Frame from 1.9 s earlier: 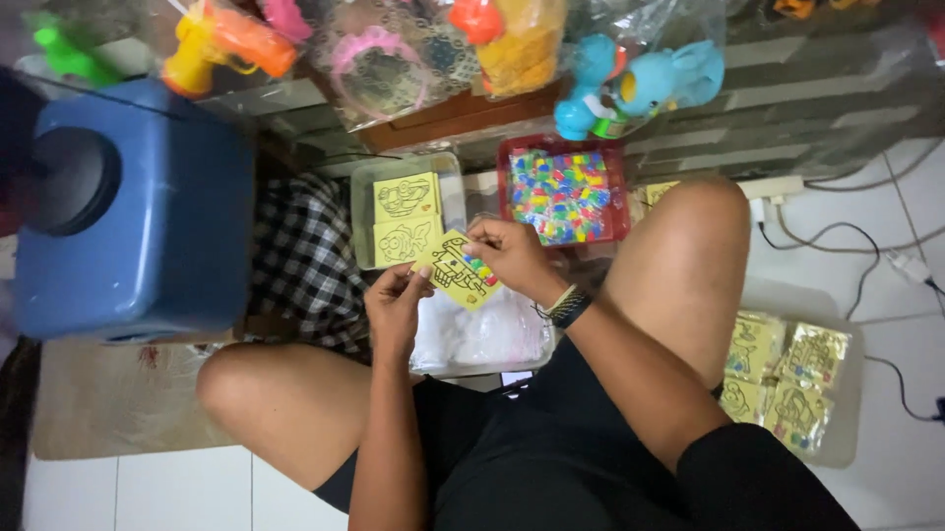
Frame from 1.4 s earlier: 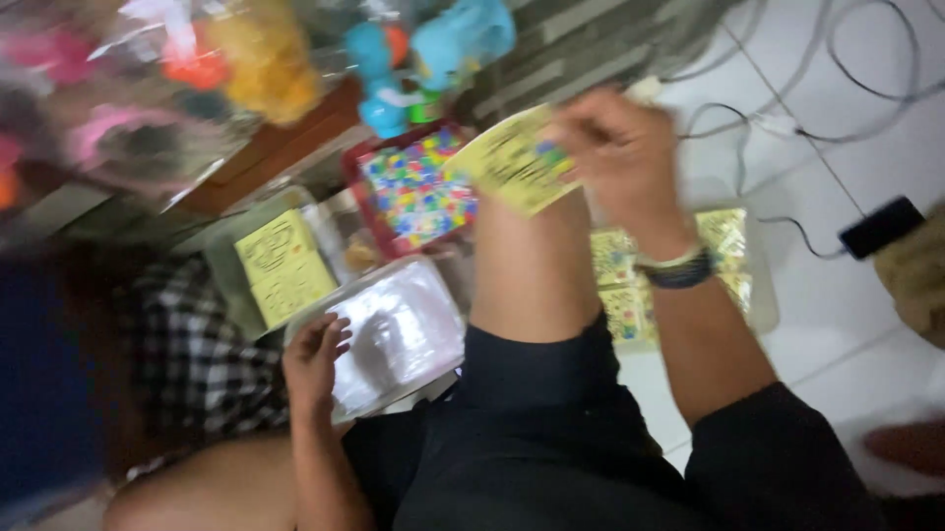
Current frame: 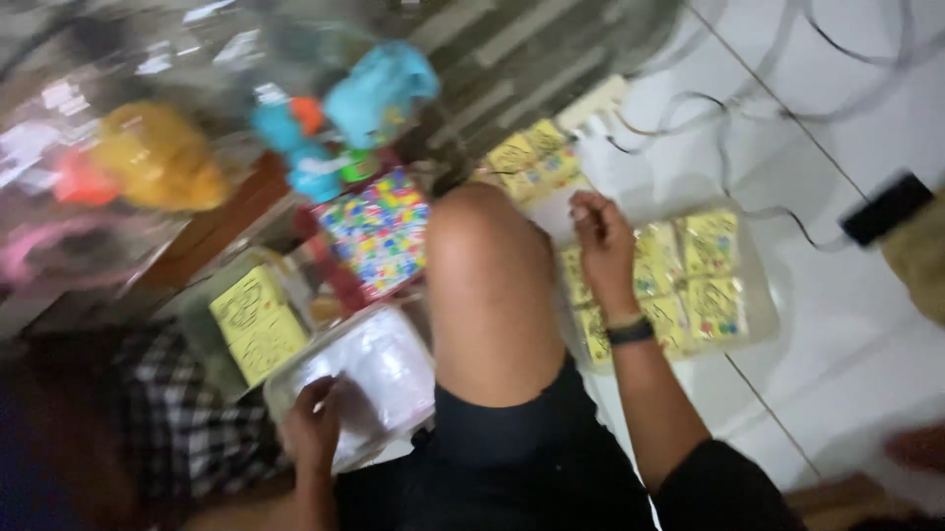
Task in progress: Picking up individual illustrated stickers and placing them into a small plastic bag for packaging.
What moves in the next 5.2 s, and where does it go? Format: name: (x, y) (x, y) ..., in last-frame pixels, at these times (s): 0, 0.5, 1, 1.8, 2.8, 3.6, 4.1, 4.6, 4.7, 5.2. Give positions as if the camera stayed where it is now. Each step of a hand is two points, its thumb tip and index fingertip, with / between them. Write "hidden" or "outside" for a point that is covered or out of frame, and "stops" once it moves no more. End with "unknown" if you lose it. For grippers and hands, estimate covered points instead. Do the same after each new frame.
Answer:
small clear plastic bag: hidden hidden hidden (331, 389) (278, 391) (278, 389) (280, 376) (275, 392) (267, 394) (245, 399)
left hand: (337, 392)/(333, 381) (355, 389)/(338, 368) (353, 379)/(346, 363) (330, 395)/(340, 373) (265, 399)/(257, 388) (303, 397)/(253, 379) (290, 393)/(286, 386) (289, 393)/(282, 386) (278, 395)/(271, 390) (253, 401)/(247, 397)
right hand: (580, 220)/(576, 202) (512, 296)/(526, 280) (358, 260)/(361, 237) (305, 335)/(283, 313) (294, 380)/(287, 361) (287, 377)/(282, 379) (299, 363)/(270, 340) (309, 289)/(296, 283) (328, 250)/(323, 246) (383, 244)/(387, 239)

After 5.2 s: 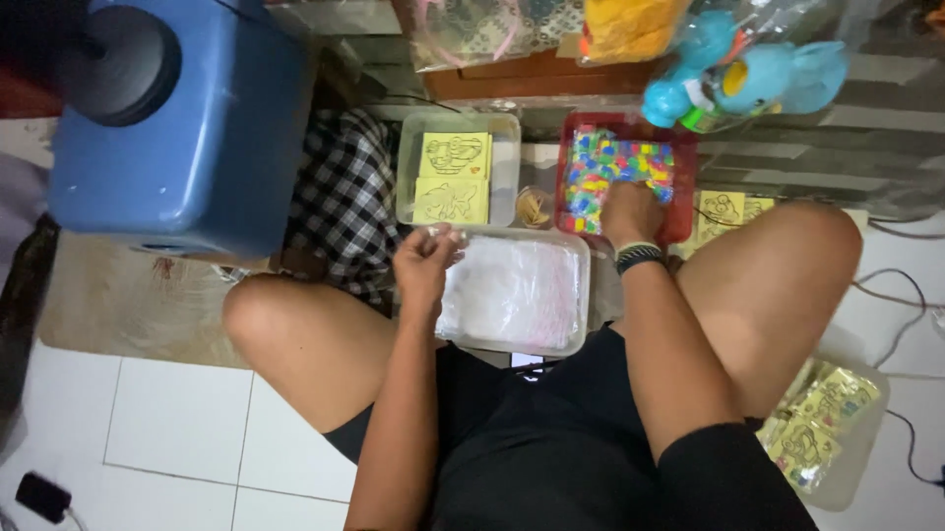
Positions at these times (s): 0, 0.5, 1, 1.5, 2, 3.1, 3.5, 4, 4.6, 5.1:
small clear plastic bag: (447, 229) (464, 230) (460, 229) (459, 229) (460, 232) (463, 233) (466, 231) (467, 231) (465, 232) (488, 270)
left hand: (455, 237)/(446, 228) (474, 242)/(466, 232) (469, 238)/(462, 230) (472, 240)/(465, 230) (474, 241)/(467, 231) (478, 244)/(470, 233) (478, 246)/(470, 234) (478, 245)/(471, 233) (477, 244)/(469, 232) (489, 280)/(491, 269)
right hand: (612, 204)/(614, 202) (632, 173)/(630, 168) (621, 182)/(628, 172) (595, 218)/(611, 193) (600, 217)/(614, 197) (592, 214)/(608, 198) (588, 215)/(605, 199) (588, 215)/(605, 199) (597, 206)/(611, 191) (480, 197)/(475, 175)

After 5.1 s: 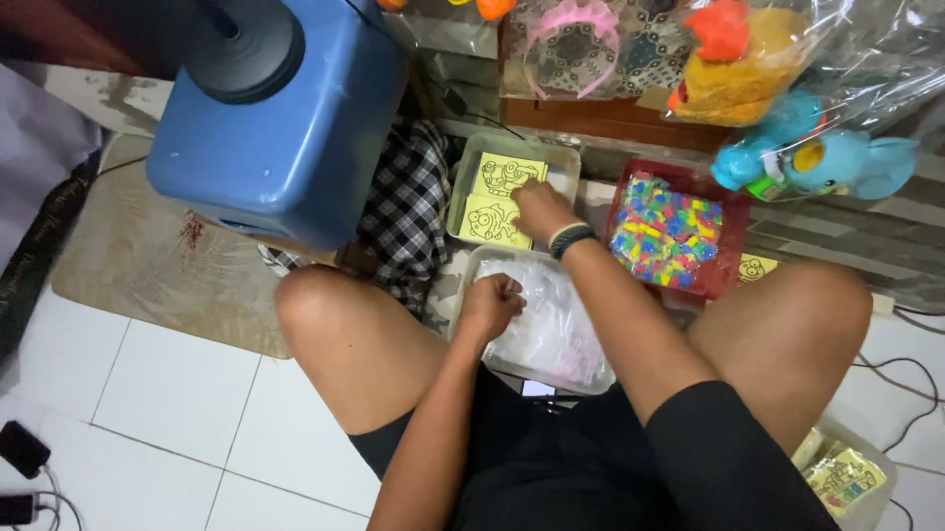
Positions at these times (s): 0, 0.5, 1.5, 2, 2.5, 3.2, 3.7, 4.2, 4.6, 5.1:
small clear plastic bag: (520, 296) (523, 300) (515, 300) (514, 290) (524, 282) (527, 288) (538, 291) (535, 285) (544, 281) (550, 276)
yellow fish picture card: (495, 223) (495, 223) (490, 221) (522, 193) (584, 224) (534, 254) (564, 268) (614, 215) (589, 227) (569, 251)
left hand: (520, 307)/(522, 296) (518, 307)/(524, 297) (518, 307)/(518, 296) (521, 299)/(492, 257) (523, 281)/(537, 264) (525, 274)/(527, 292) (537, 287)/(540, 284) (532, 282)/(506, 230) (540, 285)/(544, 259) (540, 286)/(541, 265)
right hand: (520, 225)/(518, 203) (512, 241)/(517, 200) (511, 217)/(505, 209) (544, 203)/(531, 167) (606, 238)/(610, 201) (548, 271)/(560, 225) (585, 266)/(579, 220) (636, 219)/(655, 205) (603, 230)/(618, 218) (584, 248)/(595, 209)

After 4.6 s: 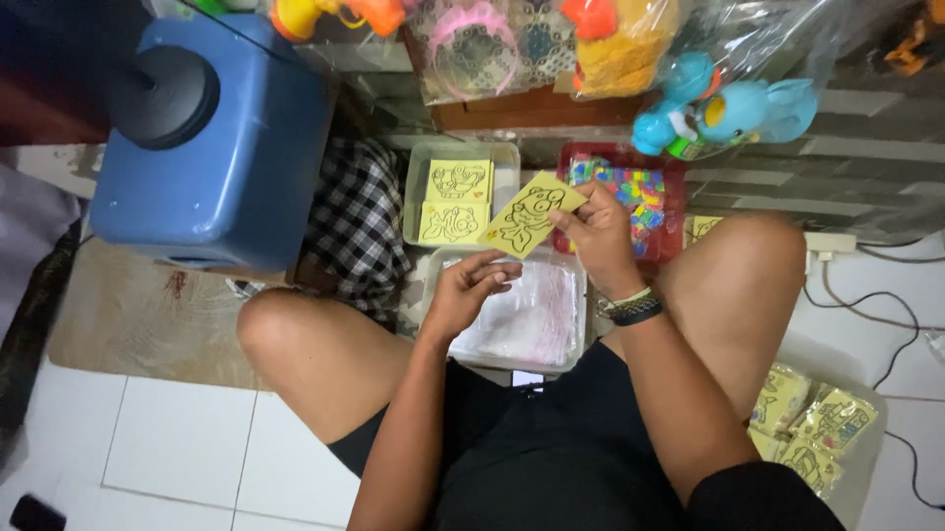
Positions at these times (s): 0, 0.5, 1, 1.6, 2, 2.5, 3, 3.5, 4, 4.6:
small clear plastic bag: (503, 271) (506, 266) (511, 266) (506, 283) (503, 285) (499, 297) (500, 301) (491, 272) stops
yellow fish picture card: (533, 214) (519, 239) (513, 258) (506, 283) (503, 285) (499, 297) (500, 301) (491, 272) stops
left hand: (500, 276)/(502, 250) (500, 277)/(500, 257) (501, 283)/(507, 273) (500, 278)/(505, 269) (499, 277)/(503, 272) (498, 275)/(502, 264) (501, 281)/(504, 264) (486, 270)/(484, 261) stops
right hand: (548, 215)/(561, 200) (532, 235)/(535, 195) (533, 240)/(524, 227) (523, 258)/(515, 250) (524, 258)/(513, 252) (510, 277)/(510, 266) (521, 265)/(516, 263) (594, 196)/(588, 193) (591, 224)/(593, 218) (612, 199)/(604, 188)

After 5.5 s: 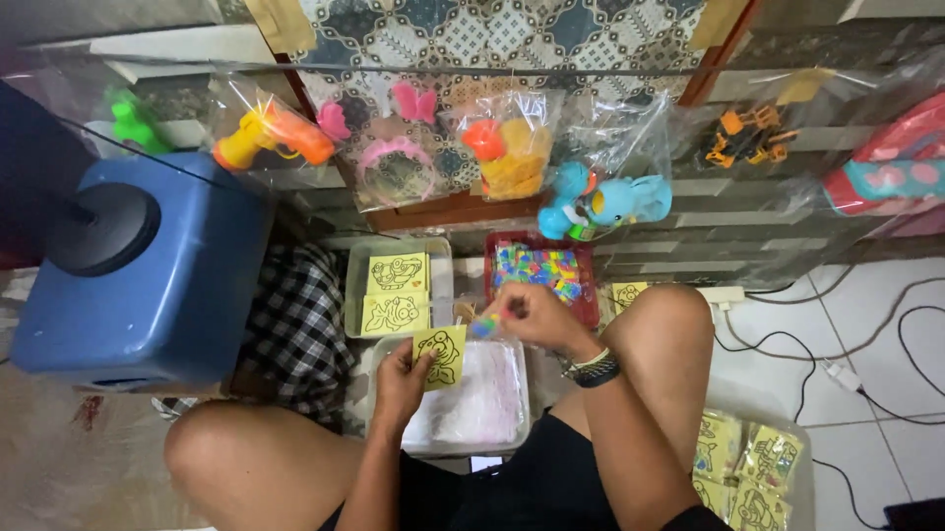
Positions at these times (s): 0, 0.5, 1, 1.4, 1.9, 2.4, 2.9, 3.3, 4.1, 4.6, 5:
small clear plastic bag: (439, 357) (442, 353) (444, 352) (447, 358) (441, 355) (441, 354) (444, 358) (443, 363) (443, 364) (407, 347) (414, 346)
yellow fish picture card: (439, 357) (442, 353) (444, 352) (447, 358) (441, 355) (441, 354) (444, 358) (443, 363) (443, 364) (407, 347) (414, 346)
small multicolored sachet strip: (489, 323) (461, 340) (464, 309) (462, 333) (454, 319) (448, 330) (445, 334) (445, 339) (443, 350) (405, 335) (409, 331)
left hand: (432, 356)/(432, 344) (438, 355)/(437, 343) (436, 355)/(438, 341) (440, 358)/(440, 341) (434, 351)/(432, 334) (435, 353)/(433, 335) (441, 354)/(439, 334) (443, 354)/(439, 337) (439, 352)/(439, 337) (400, 335)/(395, 322) (404, 330)/(400, 321)
right hand: (502, 324)/(502, 320) (466, 340)/(468, 335) (474, 305)/(471, 294) (465, 332)/(459, 324) (460, 315)/(453, 306) (456, 328)/(452, 317) (455, 325)/(451, 321) (454, 336)/(446, 320) (443, 342)/(442, 332) (520, 274)/(517, 272) (514, 282)/(511, 280)

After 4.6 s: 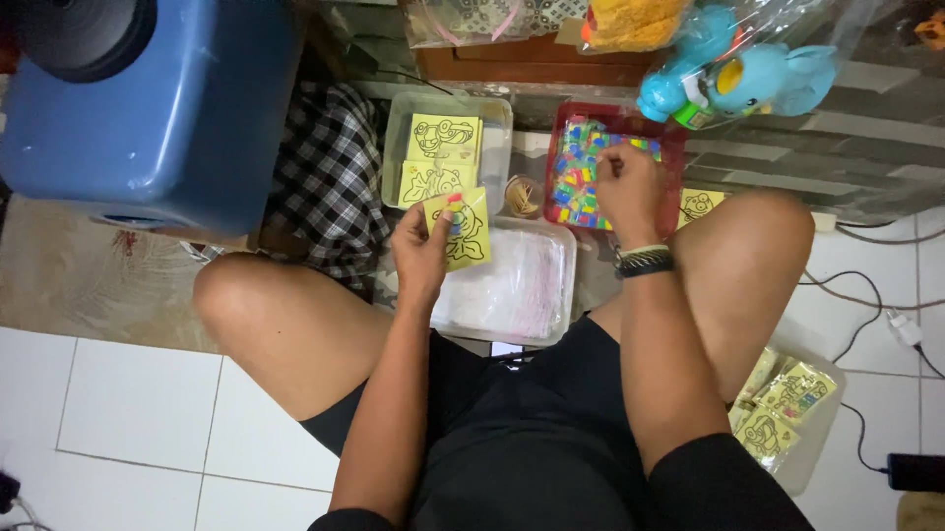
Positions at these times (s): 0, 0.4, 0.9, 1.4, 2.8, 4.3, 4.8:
small clear plastic bag: (458, 229) (466, 229) (464, 229) (467, 224) (477, 237) (455, 225) (465, 229)
yellow fish picture card: (458, 229) (466, 229) (464, 229) (467, 224) (477, 237) (455, 225) (465, 229)
small multicolored sachet strip: (456, 215) (462, 211) (462, 212) (464, 207) (474, 221) (464, 246) (475, 246)
left hand: (451, 214)/(447, 200) (456, 210)/(453, 199) (455, 209)/(454, 202) (457, 205)/(455, 197) (470, 220)/(469, 209) (444, 214)/(443, 206) (456, 214)/(457, 207)
right hand: (598, 163)/(595, 160) (588, 172)/(584, 169) (590, 182)/(588, 182) (595, 206)/(601, 194) (563, 171)/(565, 150) (582, 176)/(598, 168) (585, 196)/(587, 186)

